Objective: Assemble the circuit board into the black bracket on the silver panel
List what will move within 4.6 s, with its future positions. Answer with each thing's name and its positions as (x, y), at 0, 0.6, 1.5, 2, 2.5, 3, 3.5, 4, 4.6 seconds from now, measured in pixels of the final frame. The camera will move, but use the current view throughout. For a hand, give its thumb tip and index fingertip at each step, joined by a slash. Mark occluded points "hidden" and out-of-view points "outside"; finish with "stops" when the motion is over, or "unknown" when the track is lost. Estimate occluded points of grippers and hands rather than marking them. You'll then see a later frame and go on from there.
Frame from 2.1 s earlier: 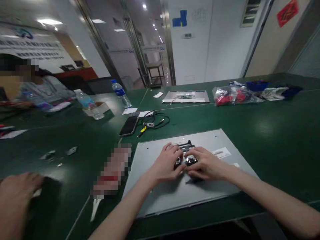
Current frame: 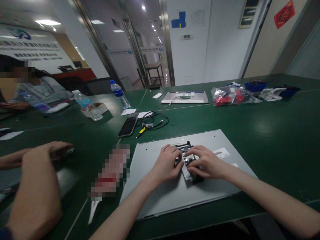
left hand: (182, 163)/(181, 162) (181, 162)/(181, 160) (179, 158)/(179, 159) (178, 159)/(179, 159) (179, 159)/(179, 159) (179, 159)/(180, 159) (179, 161)/(182, 161) (182, 170)/(183, 161) (182, 166)/(185, 160)
right hand: (189, 170)/(189, 172) (200, 150)/(198, 151) (195, 155)/(194, 156) (188, 174)/(182, 172) (188, 175)/(183, 174) (189, 176)/(186, 176) (188, 175)/(186, 175) (188, 174)/(185, 173) (188, 178)/(185, 176)

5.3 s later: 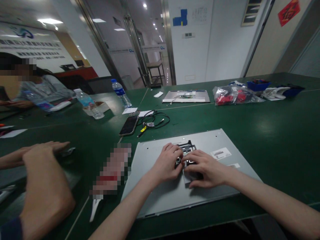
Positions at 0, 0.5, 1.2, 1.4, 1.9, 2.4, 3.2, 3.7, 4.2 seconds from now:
right hand: (190, 187)/(186, 175) (189, 175)/(188, 177) (190, 175)/(191, 180) (189, 175)/(191, 179) (185, 186)/(189, 182) (185, 181)/(188, 173) (185, 186)/(189, 181) (188, 183)/(191, 180) (188, 178)/(186, 173)

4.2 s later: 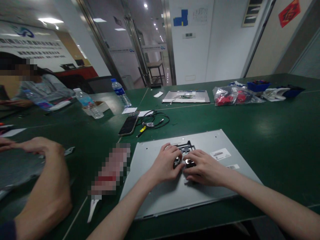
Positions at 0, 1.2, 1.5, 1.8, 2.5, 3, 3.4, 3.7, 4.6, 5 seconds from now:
left hand: (182, 166)/(183, 161) (183, 170)/(185, 160) (184, 171)/(184, 160) (184, 169)/(185, 161) (186, 170)/(185, 161) (185, 173)/(185, 160) (186, 170)/(185, 160) (182, 166)/(185, 160) stops
right hand: (187, 178)/(185, 174) (189, 178)/(186, 176) (190, 176)/(186, 174) (190, 178)/(188, 176) (189, 176)/(185, 174) (190, 175)/(186, 174) (190, 177)/(185, 174) (189, 178)/(187, 175) (190, 192)/(183, 175) (188, 175)/(188, 177)

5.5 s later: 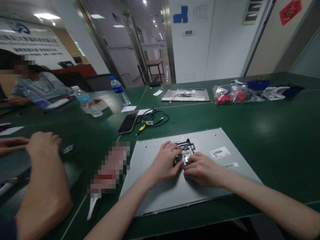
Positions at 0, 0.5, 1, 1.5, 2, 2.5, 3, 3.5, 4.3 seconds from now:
left hand: (182, 164)/(183, 159) (182, 161)/(182, 162) (181, 160)/(184, 163) (181, 166)/(184, 162) (177, 168)/(184, 162) (179, 165)/(185, 164) (183, 167)/(184, 163) (182, 166)/(183, 161) (184, 169)/(185, 161)
right hand: (188, 175)/(190, 179) (186, 185)/(190, 181) (186, 186)/(190, 182) (191, 160)/(187, 156) (191, 162)/(191, 160) (190, 166)/(186, 164) (188, 174)/(185, 174) (188, 176)/(184, 174) (190, 172)/(183, 170)

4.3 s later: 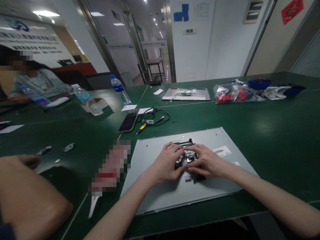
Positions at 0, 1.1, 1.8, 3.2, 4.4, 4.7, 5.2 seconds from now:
right hand: (191, 171)/(184, 169) (188, 174)/(183, 160) (188, 175)/(180, 156) (189, 172)/(186, 171) (196, 151)/(195, 153) (193, 158)/(190, 155) (193, 160)/(188, 154)

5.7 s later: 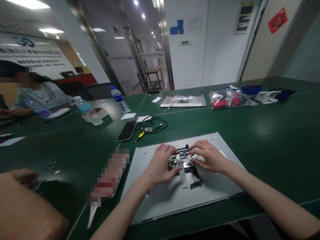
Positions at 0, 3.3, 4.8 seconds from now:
green circuit board: (180, 163) outside outside
left hand: (182, 168)/(178, 158) (196, 210)/(196, 194) (170, 214)/(167, 186)

